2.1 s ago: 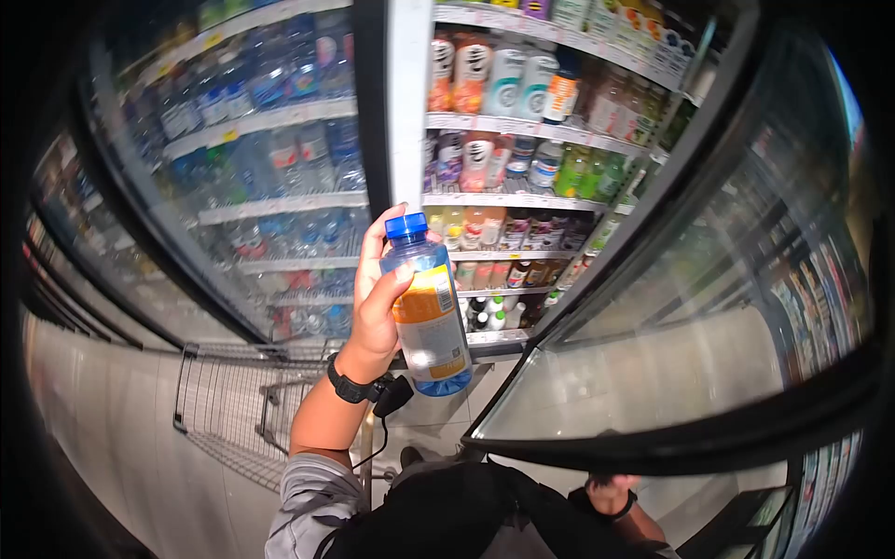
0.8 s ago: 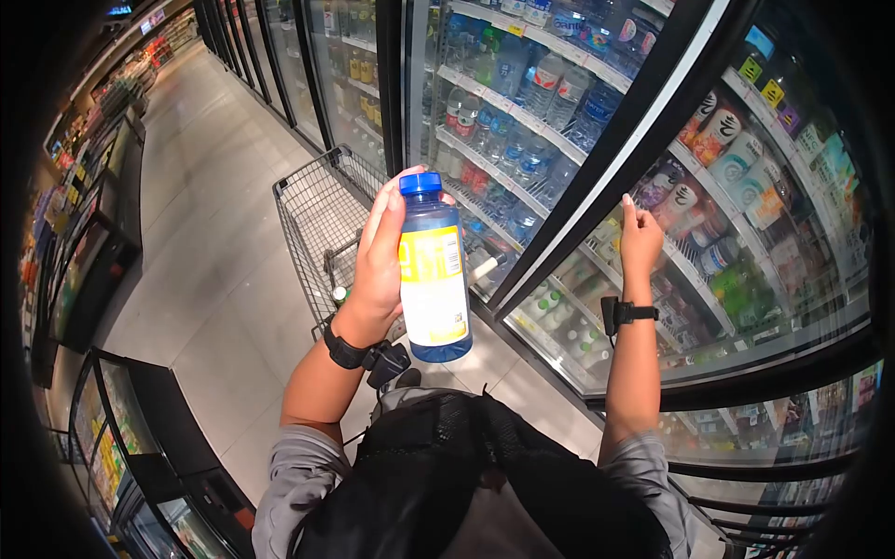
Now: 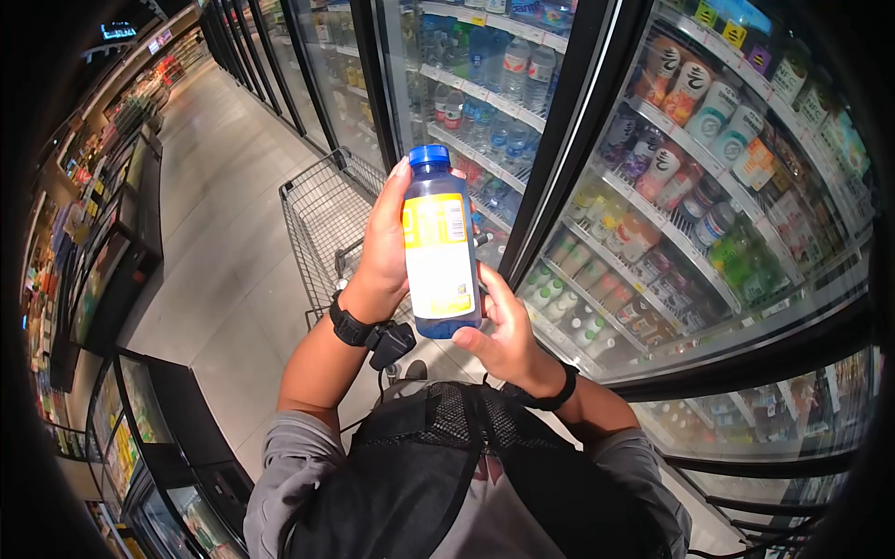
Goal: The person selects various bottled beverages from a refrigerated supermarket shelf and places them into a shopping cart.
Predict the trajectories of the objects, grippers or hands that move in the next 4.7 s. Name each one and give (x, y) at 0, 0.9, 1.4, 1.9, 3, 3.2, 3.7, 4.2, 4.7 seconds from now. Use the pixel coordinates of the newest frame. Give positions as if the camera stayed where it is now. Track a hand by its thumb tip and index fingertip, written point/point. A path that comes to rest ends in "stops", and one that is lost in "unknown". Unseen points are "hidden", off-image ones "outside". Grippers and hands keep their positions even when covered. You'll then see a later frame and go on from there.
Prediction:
blue bottle with yellow and white label: (439, 245) (447, 259) (468, 272) (467, 287) (464, 280) (465, 279) (466, 263) (370, 218) (332, 227)
left hand: (396, 160)/(452, 171) (410, 180)/(449, 170) (426, 190)/(449, 169) (433, 195)/(473, 186) (435, 191)/(440, 182) (425, 187)/(445, 184) (436, 178)/(456, 181) (369, 195)/(354, 196) (336, 222)/(325, 222)
right hand: (456, 335)/(464, 258) (455, 355)/(471, 271) (458, 355)/(491, 271) (506, 359)/(453, 314) (474, 336)/(470, 292) (481, 339)/(468, 293) (480, 314)/(472, 279) (410, 266)/(423, 229) (406, 253)/(417, 244)

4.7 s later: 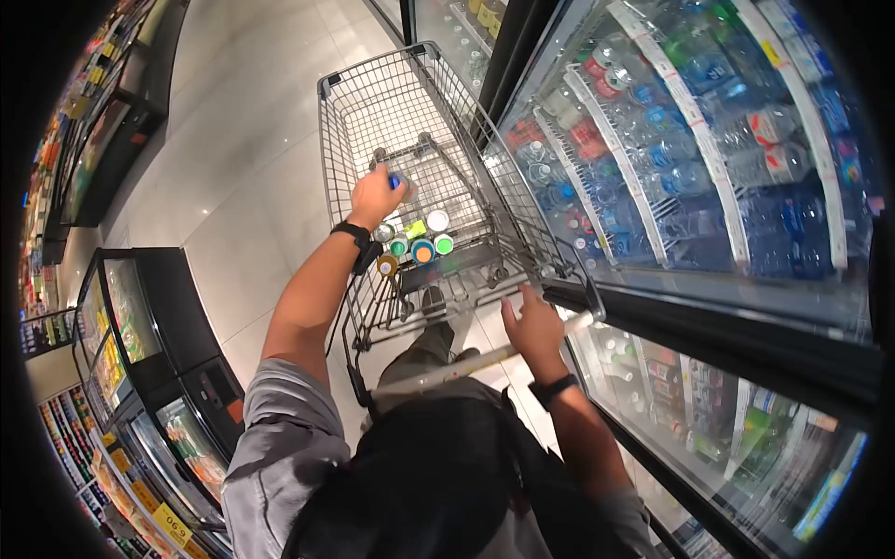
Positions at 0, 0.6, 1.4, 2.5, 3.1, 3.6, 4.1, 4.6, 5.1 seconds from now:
blue bottle with yellow and white label: (396, 190) (400, 211) outside stops
wire shopping cart: (427, 210) (451, 170) (442, 151) (343, 91) (298, 62) (290, 31) (285, 7) outside outside
left hand: (403, 185)/(384, 176) (408, 201)/(404, 194) (465, 190)/(459, 195) (337, 142)/(323, 139) (278, 72)/(272, 78) (265, 22)/(260, 28) outside outside outside
right hand: (506, 303)/(522, 287) (516, 271)/(526, 259) (529, 250)/(541, 242) (369, 108)/(383, 118) (300, 40)/(314, 45) outside outside unknown

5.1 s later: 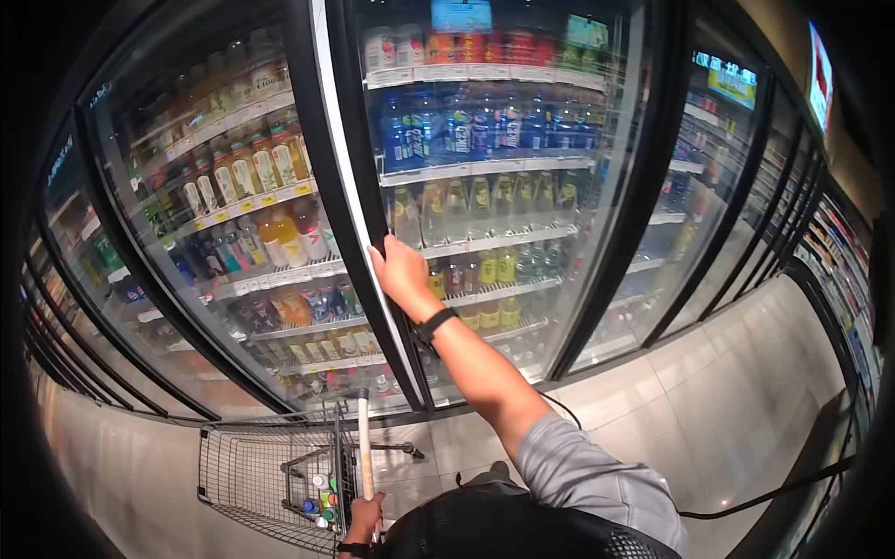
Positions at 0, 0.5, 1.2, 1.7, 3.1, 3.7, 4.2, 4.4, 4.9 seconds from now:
blue Mizone drink bottle: (396, 136) (396, 136) (396, 136) (403, 126) (228, 448) (265, 510) (375, 434) (405, 420) (444, 418)
black-framed glass fridge door: (496, 203) (511, 195) (688, 256) (711, 255) (539, 225) (489, 224) (513, 232) stops
left hand: (382, 492)/(380, 510) (382, 487)/(362, 487) (443, 193)/(415, 173) (417, 132)/(380, 128) (194, 445)/(218, 423) (232, 517)/(254, 489) (367, 428)/(359, 421) (400, 421)/(382, 416) (395, 443)/(439, 390)
right hand: (373, 248)/(390, 251) (374, 285)/(392, 283) (619, 487)/(641, 454) (710, 438)/(706, 425) (384, 341)/(393, 332) (379, 289)/(400, 296) (429, 478)/(402, 417) (443, 452)/(425, 413) (511, 428)/(460, 425)

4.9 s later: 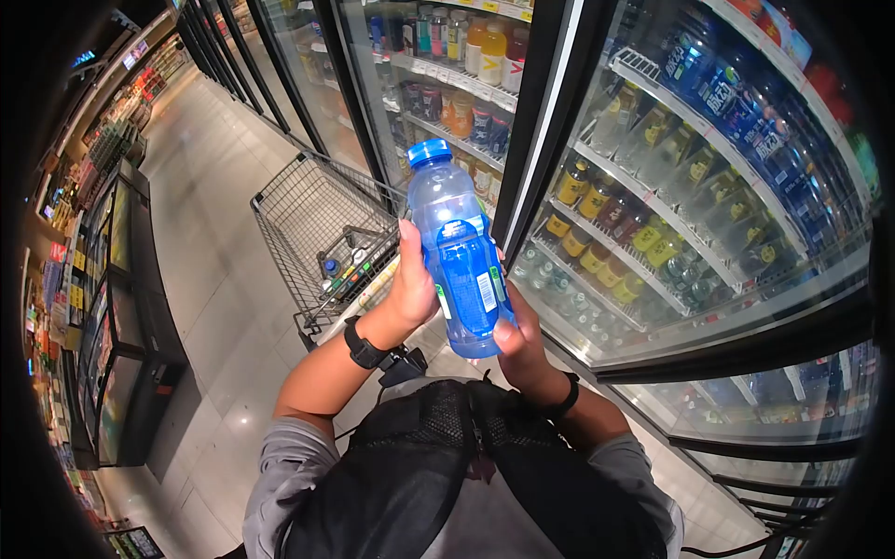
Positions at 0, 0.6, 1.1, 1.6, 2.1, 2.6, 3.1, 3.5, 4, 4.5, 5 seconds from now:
blue Mizone drink bottle: (459, 252) (479, 285) (450, 320) (443, 334) (424, 358) (433, 383) (423, 375) (419, 375) (426, 369) (440, 322) (376, 267)
left hand: (386, 219)/(483, 226) (395, 226)/(494, 219) (384, 239)/(484, 244) (391, 253)/(471, 257) (405, 353)/(432, 251) (465, 380)/(444, 245) (458, 354)/(442, 258) (372, 277)/(419, 253) (389, 258)/(434, 241) (491, 289)/(455, 225) (345, 202)/(401, 202)
right hand: (496, 322)/(468, 276) (518, 353)/(485, 283) (499, 379)/(463, 309) unknown

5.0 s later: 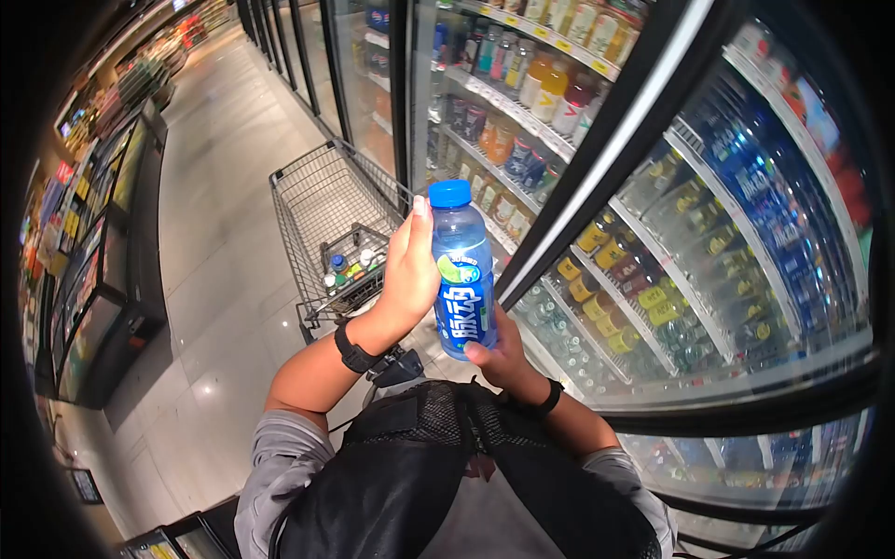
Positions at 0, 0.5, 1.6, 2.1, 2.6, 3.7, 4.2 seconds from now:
blue Mizone drink bottle: (461, 273) (361, 212) (390, 217) (393, 221) (339, 248) stops
wire shopping cart: (343, 235) (343, 235) (374, 198) (375, 192) (367, 189) (335, 182) (302, 172)
left hand: (417, 198)/(468, 212) (352, 180)/(351, 186) (394, 224)/(399, 212) (396, 223)/(399, 212) (364, 143)/(360, 142) (333, 237)/(312, 240) (293, 198)/(278, 200)
right hand: (465, 348)/(457, 298) (380, 254)/(394, 229) (417, 184)/(423, 179) (418, 177)/(424, 175) (408, 179)/(417, 182) (349, 182)/(356, 186) (312, 155)/(318, 160)

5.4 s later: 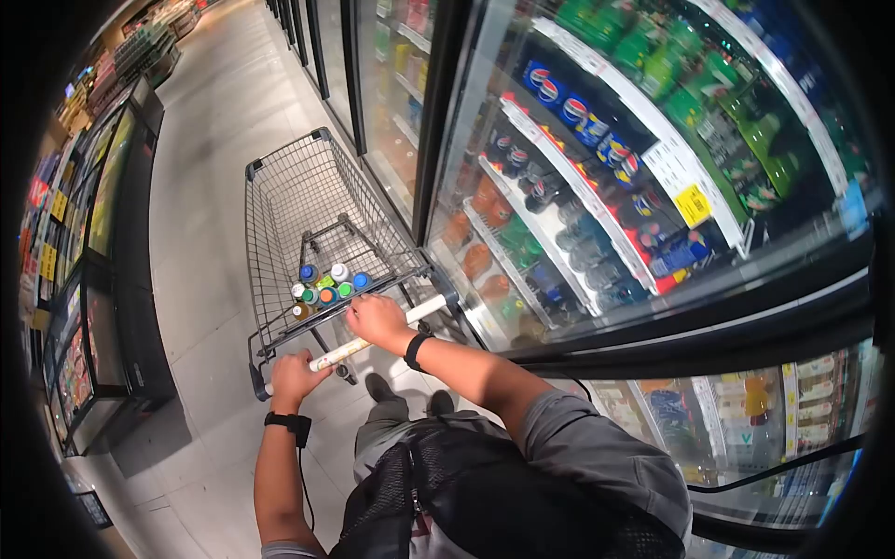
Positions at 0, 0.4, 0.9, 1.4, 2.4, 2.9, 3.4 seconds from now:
wire shopping cart: (329, 254) (290, 200) (286, 151) (296, 125) (303, 100) (321, 87) (321, 87)
black-framed glass fridge door: (615, 182) (615, 182) (615, 182) (615, 182) (592, 120) (637, 358) (639, 520)
left hand: (333, 369)/(308, 364) (283, 297)/(264, 292) (267, 223)/(252, 223) (268, 185)/(256, 191) (294, 156)/(305, 141) (349, 117)/(355, 109) (635, 127)/(651, 92)
right hand: (352, 311)/(359, 312) (303, 243)/(314, 245) (289, 170)/(298, 176) (422, 14)/(437, 10) (428, 4)/(439, 15) (286, 138)/(313, 150) (317, 483)/(309, 478)

